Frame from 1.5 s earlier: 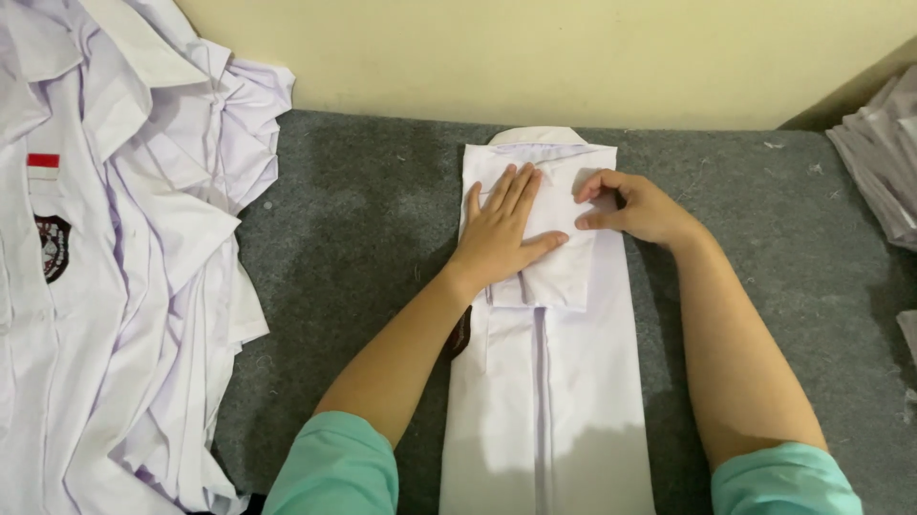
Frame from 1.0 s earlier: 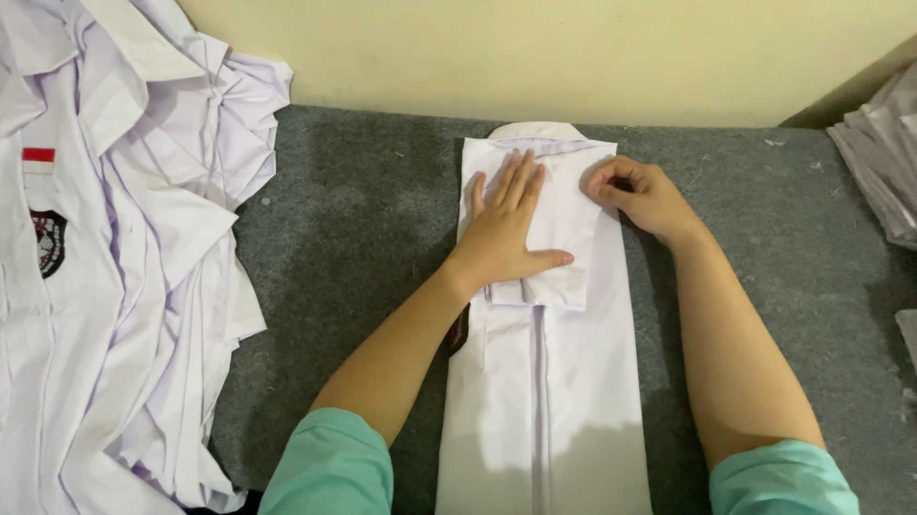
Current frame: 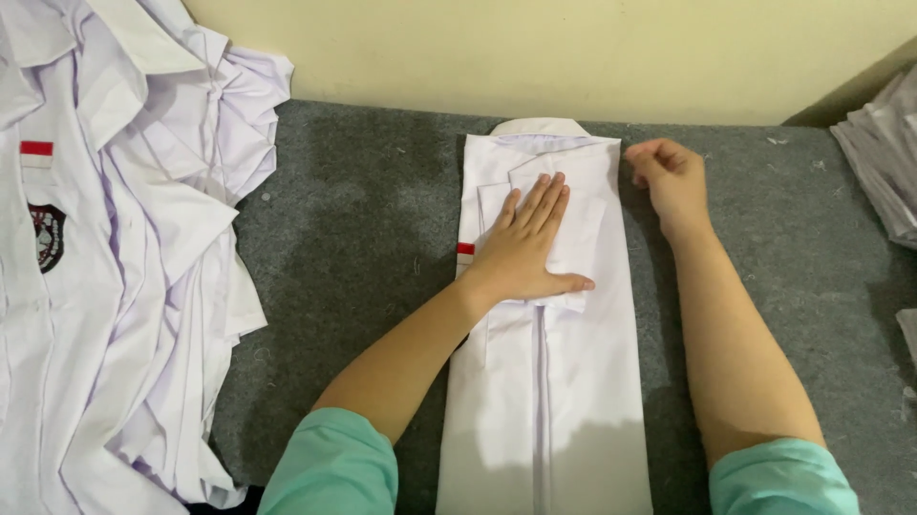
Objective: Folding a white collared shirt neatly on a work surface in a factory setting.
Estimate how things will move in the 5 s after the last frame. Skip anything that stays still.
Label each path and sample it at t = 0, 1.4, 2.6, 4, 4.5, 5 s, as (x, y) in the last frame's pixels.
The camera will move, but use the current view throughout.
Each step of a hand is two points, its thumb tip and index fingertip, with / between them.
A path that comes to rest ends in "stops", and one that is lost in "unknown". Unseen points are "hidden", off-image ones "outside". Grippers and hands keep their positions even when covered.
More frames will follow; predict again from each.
left hand: (594, 288)/(566, 192) (478, 152)/(475, 131) (472, 168)/(463, 147) (541, 212)/(540, 164) (552, 280)/(537, 186) (549, 317)/(543, 202)
right hand: (637, 153)/(628, 158) (620, 154)/(624, 141) (612, 169)/(621, 175) (546, 189)/(560, 191) stops

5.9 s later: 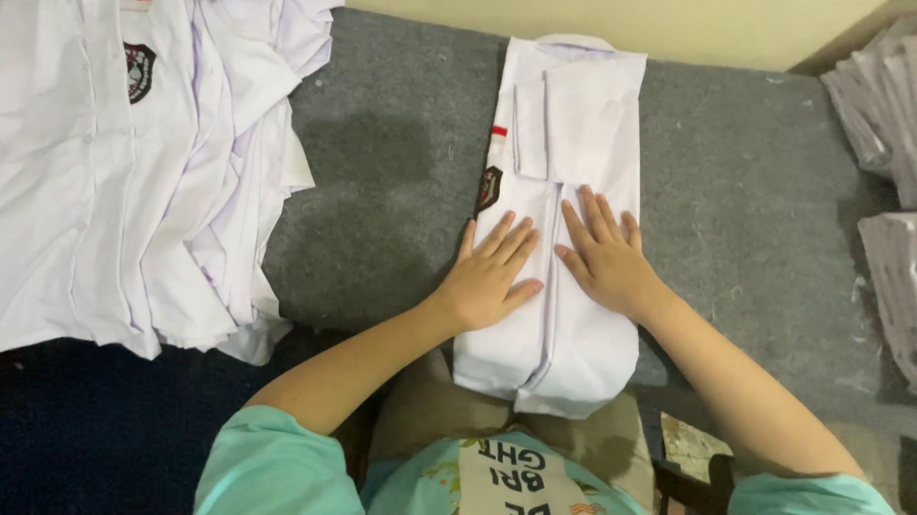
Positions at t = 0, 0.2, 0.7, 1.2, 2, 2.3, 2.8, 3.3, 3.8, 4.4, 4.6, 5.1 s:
left hand: (540, 285)/(538, 236) (532, 335)/(542, 283) (463, 380)/(440, 397) (486, 370)/(479, 358) (416, 371)/(448, 356) (477, 347)/(511, 352) (477, 415)/(522, 382) (489, 316)/(521, 327) (516, 288)/(531, 268) (499, 261)/(472, 213) (518, 252)/(523, 207) (545, 243)/(547, 234)
right hand: (559, 245)/(567, 204) (552, 309)/(559, 257) (581, 442)/(570, 419) (620, 395)/(634, 389) (642, 401)/(626, 384) (629, 358)/(585, 344) (604, 444)/(572, 390) (626, 365)/(602, 339) (624, 309)/(606, 285) (636, 295)/(649, 252) (619, 303)/(615, 270) (565, 311)/(556, 290)

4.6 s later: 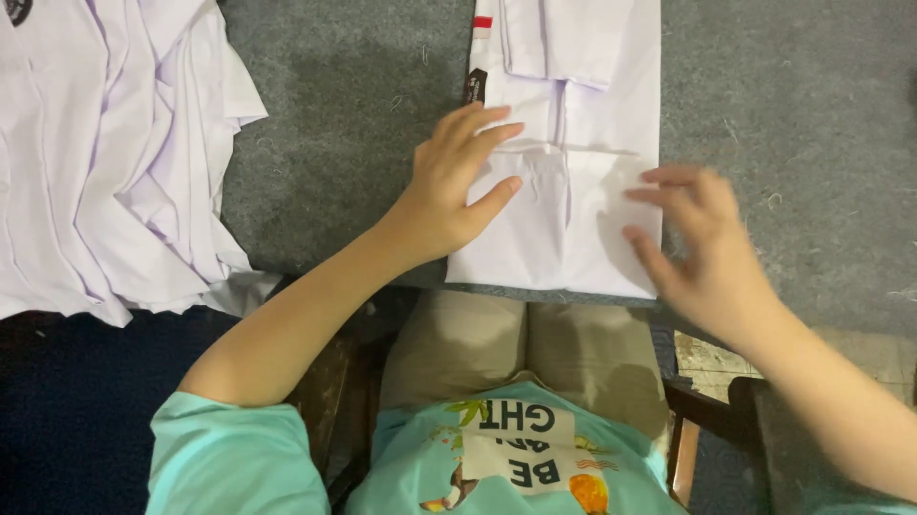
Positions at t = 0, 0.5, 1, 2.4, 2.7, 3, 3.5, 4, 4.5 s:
left hand: (514, 183)/(518, 127) (546, 172)/(548, 160) (554, 201)/(557, 171) (469, 165)/(469, 155) (470, 163)/(474, 126) (481, 160)/(489, 152) (489, 162)/(487, 137) (552, 244)/(542, 170) (548, 265)/(543, 208)
right hand: (631, 236)/(627, 198) (569, 249)/(559, 226) (623, 253)/(609, 233) (659, 179)/(658, 171) (651, 180)/(652, 163) (657, 176)/(659, 162) (654, 179)/(662, 160) (566, 232)/(562, 201) (562, 197)/(564, 195)

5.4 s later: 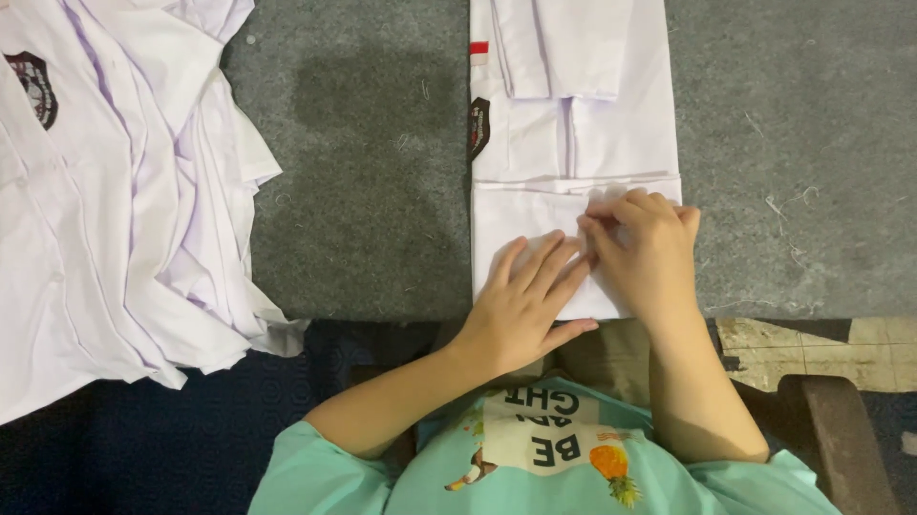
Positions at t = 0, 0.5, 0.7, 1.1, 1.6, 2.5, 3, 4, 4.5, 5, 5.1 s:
left hand: (599, 319)/(584, 260) (602, 324)/(596, 247) (602, 321)/(583, 236) (600, 318)/(570, 232) (598, 317)/(570, 230) (588, 311)/(574, 257) (596, 308)/(588, 242) (491, 184)/(504, 170) (492, 175)/(504, 159) (607, 280)/(610, 230) (602, 277)/(606, 221)
right hand: (587, 221)/(591, 226) (734, 181)/(723, 171) (621, 224)/(619, 235) (601, 225)/(602, 232) (803, 182)/(794, 165) (531, 203)/(529, 200) (862, 173)/(874, 218) (680, 194)/(680, 171) (679, 180)/(687, 151) (680, 180)/(685, 151) (695, 182)/(697, 159)

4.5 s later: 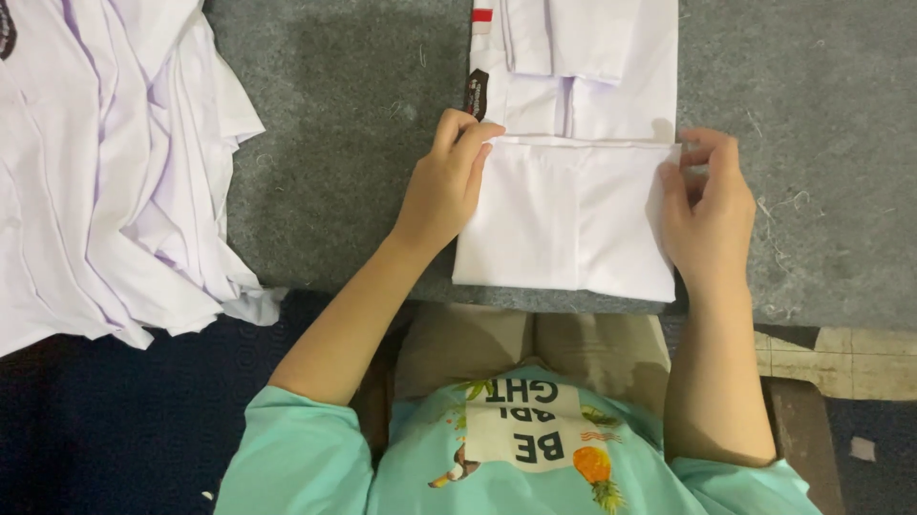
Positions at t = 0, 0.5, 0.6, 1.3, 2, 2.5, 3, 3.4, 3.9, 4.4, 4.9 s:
white collared shirt: (570, 114) (572, 115) (573, 112) (571, 114) (568, 114) (570, 117) (572, 114) (572, 121) (578, 137) stops
left hand: (486, 151)/(499, 136) (592, 268)/(601, 217) (588, 265)/(598, 208) (574, 255)/(586, 201) (560, 316)/(582, 273) (532, 238)/(524, 166) (492, 318)/(508, 258) (467, 289)/(488, 271) (476, 312)/(490, 296) (476, 299)/(500, 283) (472, 300)/(498, 290)
right hand: (674, 172)/(685, 143) (674, 173)/(683, 143) (690, 175)/(695, 152) (569, 249)/(575, 185) (559, 232)/(561, 175) (554, 213)/(582, 153) (611, 300)/(606, 234) (663, 301)/(632, 281) (642, 323)/(637, 310) (657, 313)/(625, 294) (661, 324)/(638, 296)

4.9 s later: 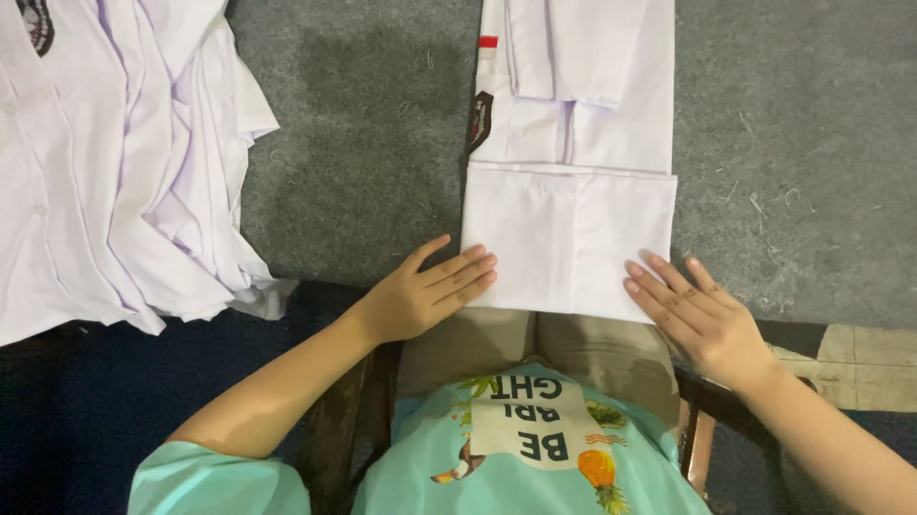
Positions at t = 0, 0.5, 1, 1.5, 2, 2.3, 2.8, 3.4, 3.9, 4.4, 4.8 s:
white collared shirt: (572, 136) (571, 138) (568, 171) (573, 188) (582, 136) (585, 75) (579, 82) stops
left hand: (470, 288)/(495, 277) (458, 273)/(498, 229) (446, 290)/(500, 245) (459, 281)/(497, 274) (472, 189)/(485, 178) (494, 12)/(484, 50) outside outside outside outside outside
right hand: (653, 311)/(630, 284) (678, 293)/(632, 248) (642, 312)/(628, 249) (662, 316)/(647, 274) (731, 196)/(725, 191) (690, 46)/(682, 62) (666, 58)/(659, 77) (656, 50)/(647, 69) (694, 112)/(688, 145) (673, 175)/(686, 205) (708, 164)/(690, 154)

